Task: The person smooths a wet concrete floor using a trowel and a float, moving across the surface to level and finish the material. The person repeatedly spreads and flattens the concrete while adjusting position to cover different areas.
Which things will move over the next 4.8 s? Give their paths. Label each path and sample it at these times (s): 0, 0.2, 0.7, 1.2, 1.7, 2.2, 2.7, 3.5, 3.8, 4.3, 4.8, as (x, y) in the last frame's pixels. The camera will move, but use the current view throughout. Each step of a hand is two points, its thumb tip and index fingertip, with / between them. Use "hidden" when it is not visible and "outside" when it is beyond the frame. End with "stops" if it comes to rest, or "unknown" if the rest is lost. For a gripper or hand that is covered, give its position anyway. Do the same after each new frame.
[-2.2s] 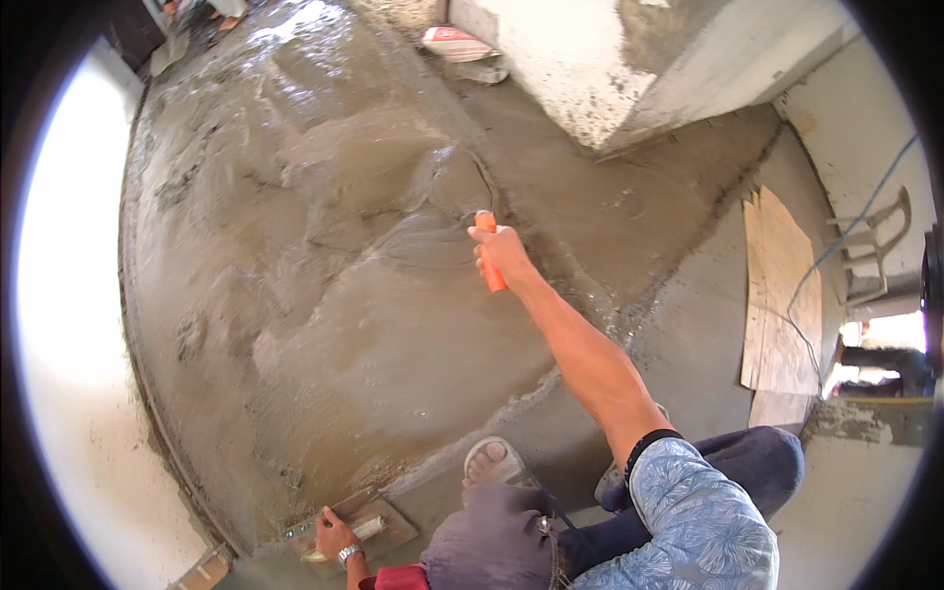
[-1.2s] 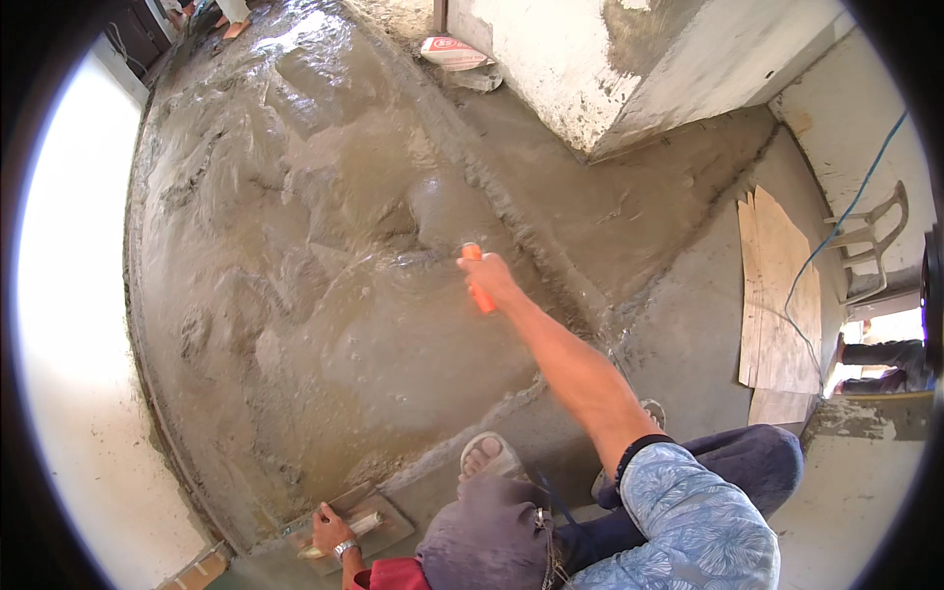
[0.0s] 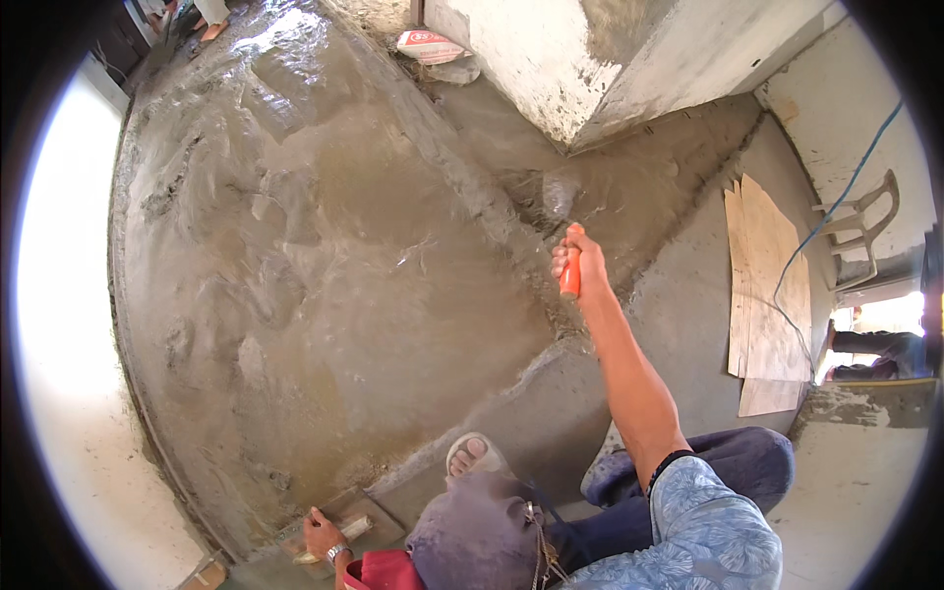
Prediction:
orange-handled trowel: (571, 235) (487, 193) (493, 218) (531, 263) (475, 247) (381, 259) (496, 247) (491, 286) (579, 243) (500, 135) (481, 140)
left hand: (312, 510)/(318, 524) (310, 513)/(315, 526) (310, 511)/(314, 526) (311, 509)/(311, 522) (314, 511)/(318, 524) (318, 512)/(323, 525) (315, 512)/(317, 522) (312, 510)/(317, 523) (311, 509)/(315, 523) (306, 510)/(308, 522) (376, 520)/(373, 527)
right hand: (558, 235)/(554, 245) (482, 189)/(483, 198) (487, 217)/(488, 229) (533, 274)/(534, 282) (467, 266)/(474, 274) (381, 265)/(385, 274) (495, 262)/(501, 270) (499, 305)/(504, 310) (577, 243)/(575, 257) (490, 138)/(494, 149) (479, 139)/(475, 153)

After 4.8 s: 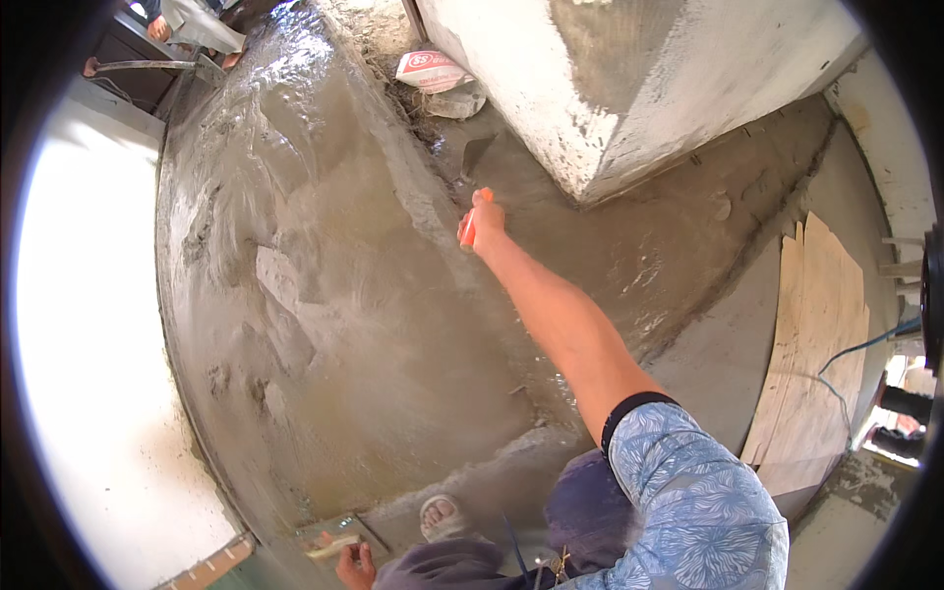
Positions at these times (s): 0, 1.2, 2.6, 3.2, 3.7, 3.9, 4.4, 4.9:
orange-handled trowel: (479, 190) (654, 293) (641, 286) (727, 230) (687, 261) (725, 232) (604, 325) (745, 223)
left hand: (360, 545)/(358, 549) (467, 536)/(446, 516) (434, 524)/(416, 506) (430, 522)/(414, 506) (433, 514)/(413, 497) (427, 525)/(409, 509) (438, 515)/(421, 499) (432, 515)/(414, 499)
right hand: (476, 191)/(474, 206) (653, 315)/(648, 309) (654, 302)/(659, 291) (727, 247)/(730, 247) (697, 273)/(700, 267) (721, 244)/(724, 251) (623, 342)/(630, 331) (739, 237)/(744, 240)

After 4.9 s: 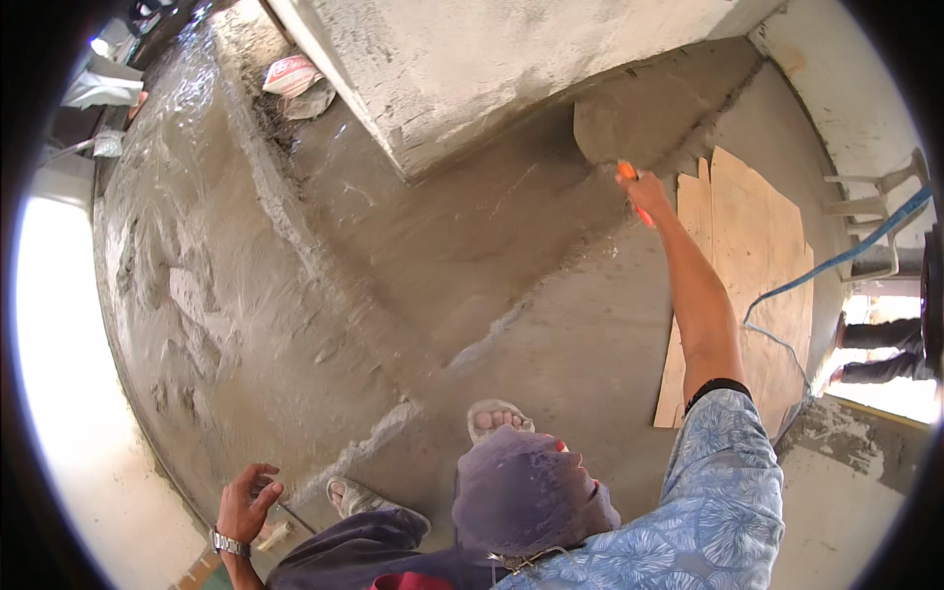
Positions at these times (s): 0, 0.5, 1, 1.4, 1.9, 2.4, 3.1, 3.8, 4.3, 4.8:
orange-handled trowel: (621, 167) (443, 305) (595, 191) (539, 230) (538, 231) (524, 246) (420, 266) (431, 267) (454, 283) (592, 172)
right hand: (613, 183)/(624, 186) (460, 319)/(475, 305) (601, 203)/(613, 206) (541, 249)/(550, 233) (553, 243)/(563, 234) (527, 264)/(534, 246) (424, 280)/(437, 276) (436, 288)/(451, 284) (470, 298)/(485, 288) (594, 184)/(607, 189)

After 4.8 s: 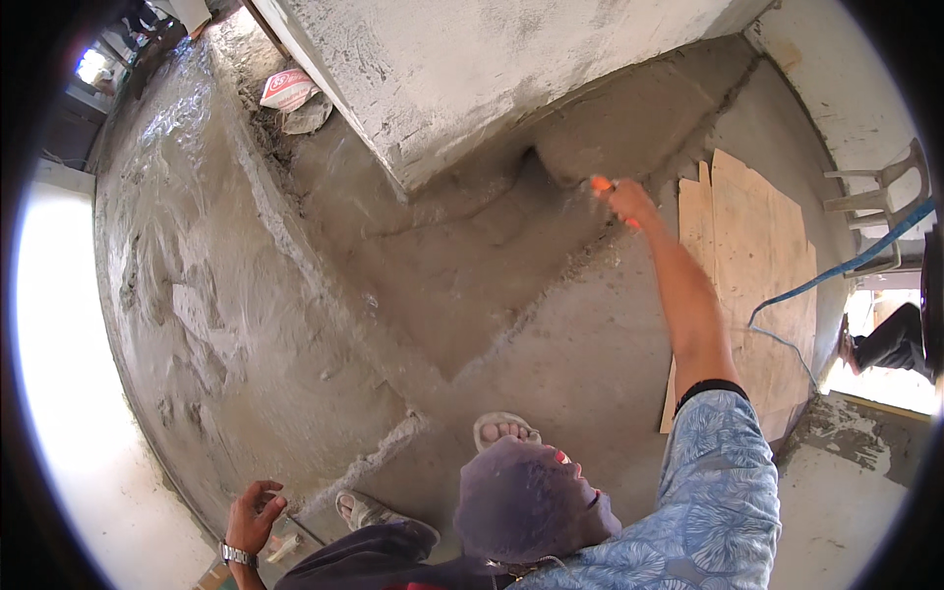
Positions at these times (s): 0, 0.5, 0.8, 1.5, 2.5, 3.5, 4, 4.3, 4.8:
orange-handled trowel: (594, 180) (569, 217) (633, 159) (618, 189) (664, 292) (675, 252) (745, 331) (678, 295) (640, 295)
left hand: (283, 502)/(275, 492) (283, 492)/(277, 483) (282, 495)/(277, 487) (284, 493)/(278, 481) (286, 497)/(280, 486) (291, 501)/(281, 489) (299, 481)/(292, 469) (294, 474)/(287, 462) (289, 485)/(282, 471)
right hand: (596, 192)/(609, 196) (588, 226)/(598, 222) (634, 168)/(645, 177) (624, 210)/(633, 211) (681, 304)/(685, 280) (664, 277)/(667, 276) (731, 348)/(740, 344) (661, 311)/(672, 309) (633, 317)/(641, 311)

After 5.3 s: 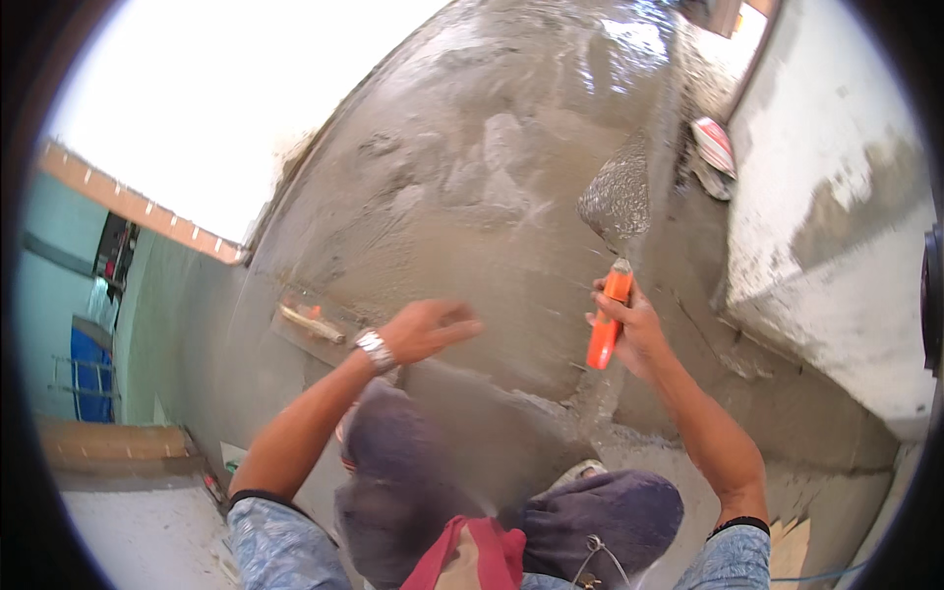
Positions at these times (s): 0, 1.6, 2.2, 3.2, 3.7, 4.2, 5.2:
orange-handled trowel: (621, 265) (442, 197) (624, 327) (497, 237) (644, 347) (475, 194) (639, 343)
left hand: (475, 330)/(465, 322) (434, 212)/(433, 206) (590, 329)/(596, 317) (485, 258)/(483, 249) (613, 349)/(619, 335) (469, 214)/(468, 205) (611, 339)/(624, 330)
right hand: (604, 292)/(608, 277) (521, 476)/(573, 475) (550, 527)/(596, 515) (540, 520)/(595, 509) (541, 530)/(591, 517) (539, 516)/(589, 505) (544, 523)/(589, 511)

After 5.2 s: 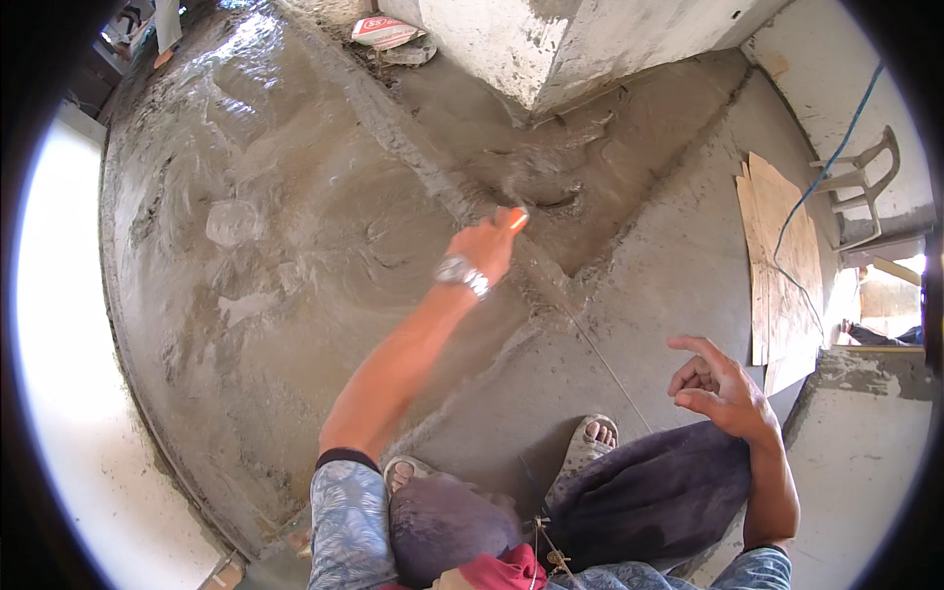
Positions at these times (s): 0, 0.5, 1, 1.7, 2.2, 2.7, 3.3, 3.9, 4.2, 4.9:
orange-handled trowel: (521, 212) (306, 303) (476, 239) (468, 249) (576, 197) (317, 413) (333, 418) (521, 234) (427, 292) (420, 293)
left hand: (500, 238)/(498, 219) (316, 325)/(306, 319) (474, 276)/(459, 261) (486, 318)/(432, 257) (447, 473)/(438, 449) (455, 480)/(448, 465) (446, 482)/(443, 469) stops
right hand: (677, 398)/(678, 347) (673, 403)/(673, 348) (680, 407)/(678, 353) (458, 263)/(458, 269) (573, 221)/(584, 217) (325, 431)/(337, 424) (337, 438)/(352, 430) (511, 235)/(511, 252) (426, 304)/(434, 313) (415, 304)/(428, 313)

